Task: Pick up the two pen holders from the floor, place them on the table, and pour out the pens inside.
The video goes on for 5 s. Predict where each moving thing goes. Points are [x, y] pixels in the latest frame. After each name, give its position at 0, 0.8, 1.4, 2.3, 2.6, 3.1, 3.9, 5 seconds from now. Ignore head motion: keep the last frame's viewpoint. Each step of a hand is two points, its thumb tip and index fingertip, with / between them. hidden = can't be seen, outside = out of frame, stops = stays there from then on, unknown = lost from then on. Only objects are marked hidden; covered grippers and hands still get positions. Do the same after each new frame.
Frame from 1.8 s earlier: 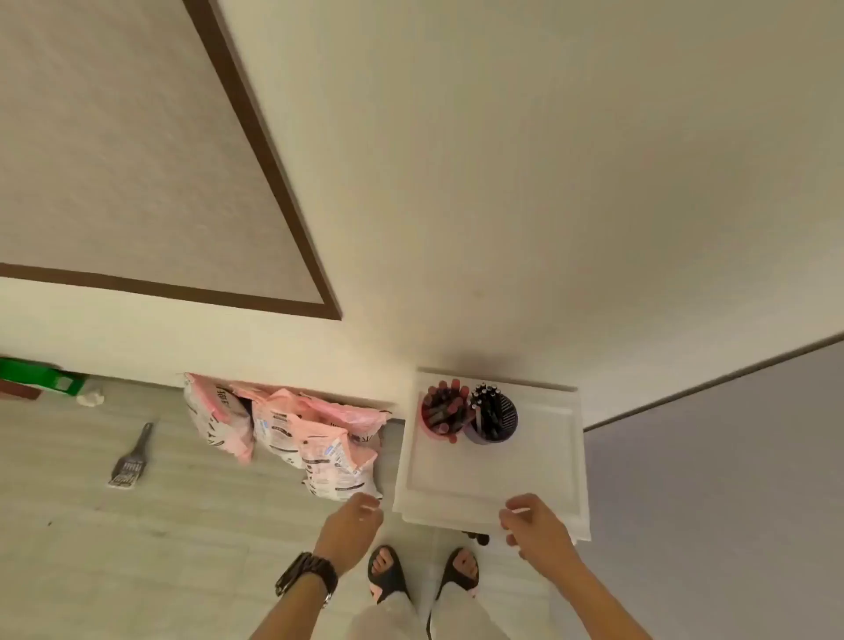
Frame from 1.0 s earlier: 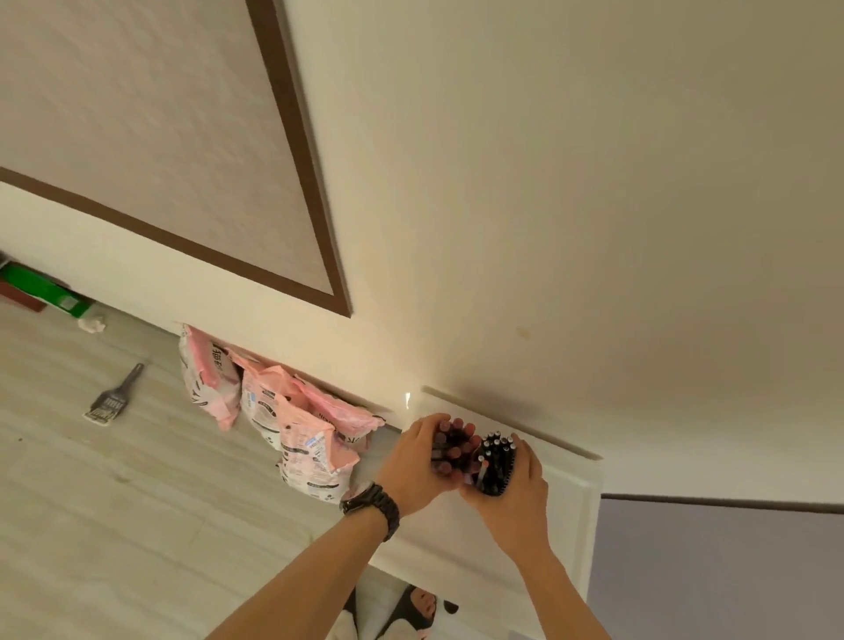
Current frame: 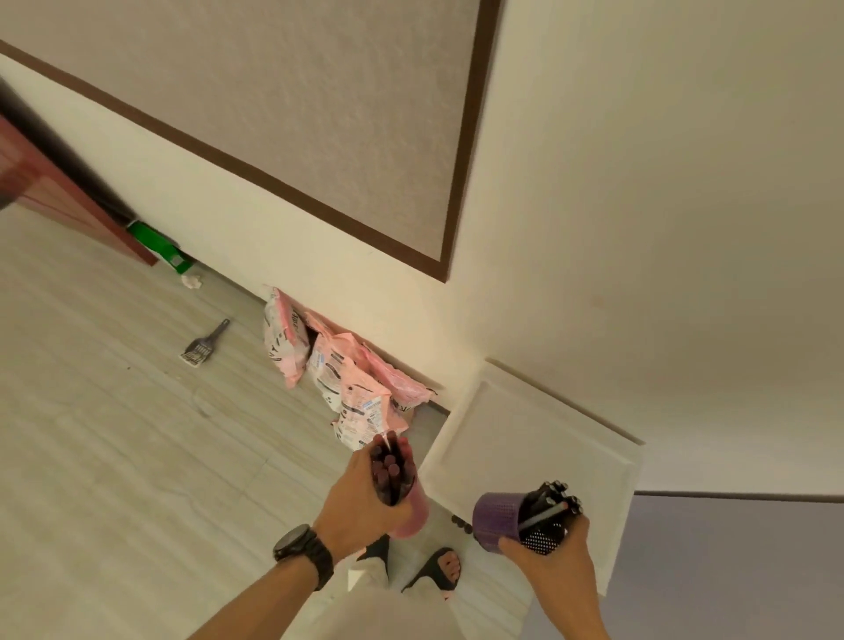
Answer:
pink mesh pen holder: [402, 499] outside outside outside outside outside outside hidden
purple mesh pen holder: [512, 523] [389, 597] outside outside outside outside outside outside
bunch of red markers: [389, 466] outside outside outside outside outside hidden hidden
bunch of black pens: [551, 505] [380, 558] [205, 632] outside outside outside outside outside
left hand: [411, 504]/[392, 452] outside outside outside outside outside outside unknown
right hand: [495, 546]/[549, 509] [405, 624]/[384, 552] outside/[226, 615] outside outside outside outside outside

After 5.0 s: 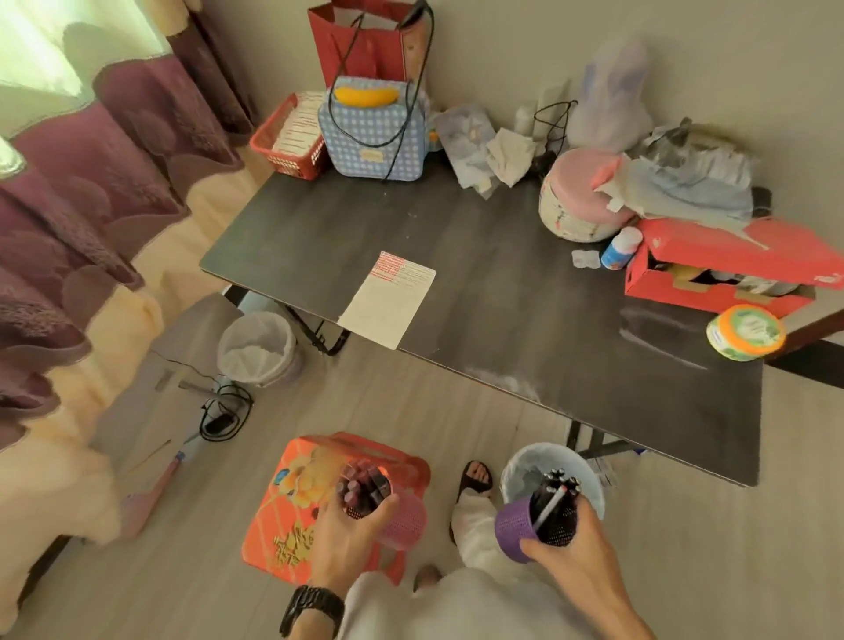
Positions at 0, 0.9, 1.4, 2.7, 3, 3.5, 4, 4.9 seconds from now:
pink mesh pen holder: [394, 516] [459, 295] [461, 281] [443, 295] [440, 275] [333, 237] [300, 203] [312, 194]
purple mesh pen holder: [530, 527] [504, 313] [499, 301] [507, 328] [510, 325] [444, 280] [365, 213] [356, 202]
bunch of red markers: [363, 488] [457, 264] [472, 260] [486, 254] [486, 262] stops
bunch of black pens: [555, 497] [520, 295] [511, 275] [523, 274] [528, 280] stops
left hand: [399, 494]/[372, 484] [477, 266]/[468, 265] [485, 242]/[466, 257] [480, 251]/[451, 266] [472, 230]/[450, 264] [352, 222]/[322, 211] [317, 208]/[290, 180] [317, 229]/[295, 205]
right hand: [519, 546]/[551, 495] [491, 307]/[523, 285] [488, 271]/[520, 279] [505, 285]/[522, 300] [506, 287]/[518, 304] [430, 275]/[455, 255] [344, 219]/[369, 185] [359, 215]/[392, 194]

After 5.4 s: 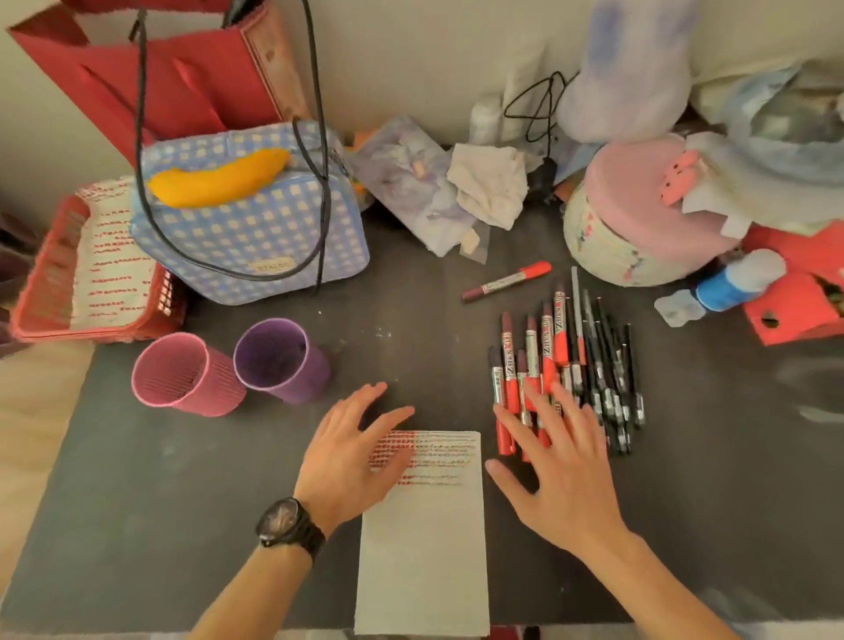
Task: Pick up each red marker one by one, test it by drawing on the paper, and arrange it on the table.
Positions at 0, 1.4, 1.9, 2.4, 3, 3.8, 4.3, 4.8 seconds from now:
red marker: [506, 281] [507, 281] [466, 270] [461, 466] [525, 556] [611, 538] [577, 504] [474, 484]
lined paper with scribbles: [423, 530] [423, 530] [423, 530] [423, 530] [423, 530] [423, 530] [455, 519] [463, 559]
left hand: [405, 452]/[406, 411] [480, 324]/[473, 289] [445, 314]/[441, 309] [424, 524]/[436, 535] [445, 579]/[454, 541] [423, 624]/outside [394, 500]/[383, 454] [409, 536]/[379, 481]
right hand: [490, 462]/[499, 402] [523, 459]/[530, 447] [531, 458]/[548, 461] [529, 489]/[548, 464] [502, 603]/[491, 583] [628, 524]/[637, 589] [606, 499]/[541, 515] [416, 493]/[419, 507]

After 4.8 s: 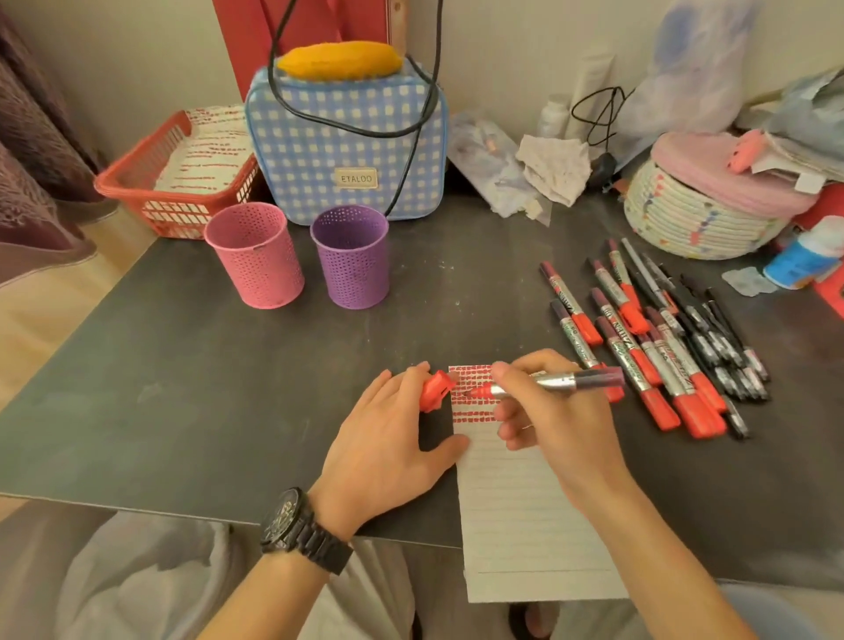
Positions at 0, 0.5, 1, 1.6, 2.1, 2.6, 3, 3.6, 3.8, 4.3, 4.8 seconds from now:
red marker: [551, 383] [531, 401] [524, 402] [523, 402] [524, 400] [566, 375] [633, 432] [651, 459] [639, 460] [633, 458] [589, 498]
lined paper with scribbles: [527, 488] [528, 471] stops
left hand: [471, 434]/[438, 379] [466, 442]/[429, 391] [466, 442]/[434, 385] [467, 442]/[428, 387] [468, 441]/[426, 391] [466, 442]/[431, 389] [422, 381]/[426, 397] [486, 411]/[497, 408] [486, 414]/[494, 455] [499, 424]/[529, 444] [500, 437]/[538, 463]
right hand: [494, 362]/[498, 376] [487, 387]/[500, 416] [480, 387]/[487, 408] [480, 388]/[486, 410] [484, 390]/[492, 412] [529, 340]/[528, 355] [645, 434]/[603, 414] [685, 424]/[643, 465] [674, 428]/[629, 469] [666, 428]/[619, 467] [629, 475]/[625, 505]

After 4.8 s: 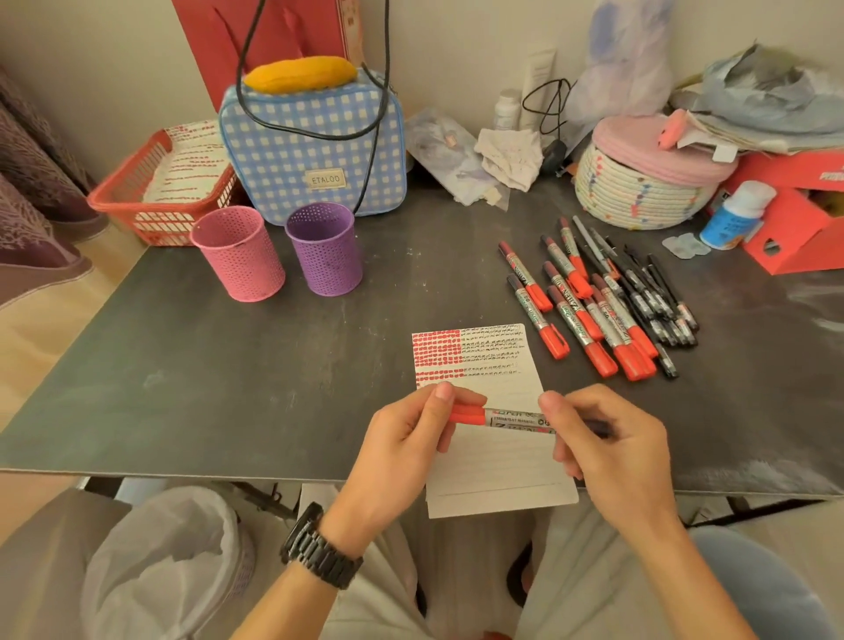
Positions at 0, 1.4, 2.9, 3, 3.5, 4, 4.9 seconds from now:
red marker: [521, 421] [479, 541] [457, 518] [455, 514] [492, 454] [363, 382] [251, 372]
left hand: [446, 378]/[483, 401] [442, 458]/[461, 497] [428, 387]/[406, 451] [425, 395]/[431, 459] [464, 462]/[488, 456] [346, 407]/[353, 396] [242, 389]/[236, 371]
right hand: [548, 397]/[551, 425] [504, 566]/[473, 575] [482, 530]/[447, 577] [487, 523]/[457, 552] [485, 461]/[499, 428] [504, 425]/[499, 398] [479, 424]/[483, 405]

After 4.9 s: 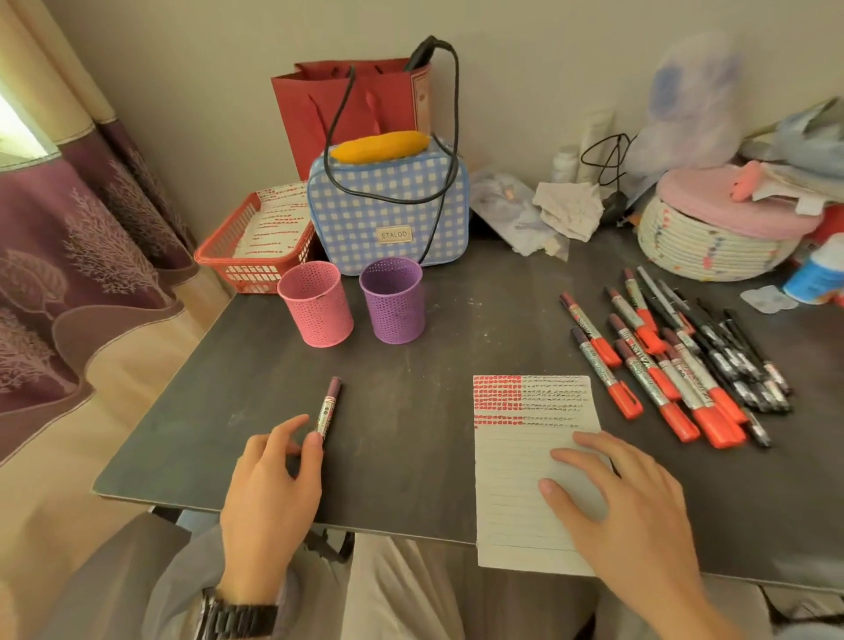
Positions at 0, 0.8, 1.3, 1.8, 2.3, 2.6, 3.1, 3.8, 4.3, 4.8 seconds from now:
red marker: [324, 417] [321, 434] stops
red marker: [605, 373] [605, 373] [592, 356] [609, 392] [661, 528] [638, 551] [629, 562] [638, 546] [681, 458] [587, 419]
left hand: [317, 434]/[311, 415] [505, 437]/[494, 385] [505, 433]/[496, 384] [508, 433]/[498, 386] [567, 506]/[572, 485] [575, 549]/[580, 523] [553, 512]/[541, 568] [517, 508]/[512, 600] [475, 440]/[463, 384] [502, 478]/[483, 426]
right hand: [549, 486]/[551, 465] [581, 446]/[580, 430] [600, 374]/[612, 364] [601, 413]/[582, 401] [601, 537]/[609, 525] [645, 528]/[624, 532] [649, 529]/[627, 545] [654, 471]/[682, 555] [732, 421]/[655, 436] [543, 393]/[546, 419]

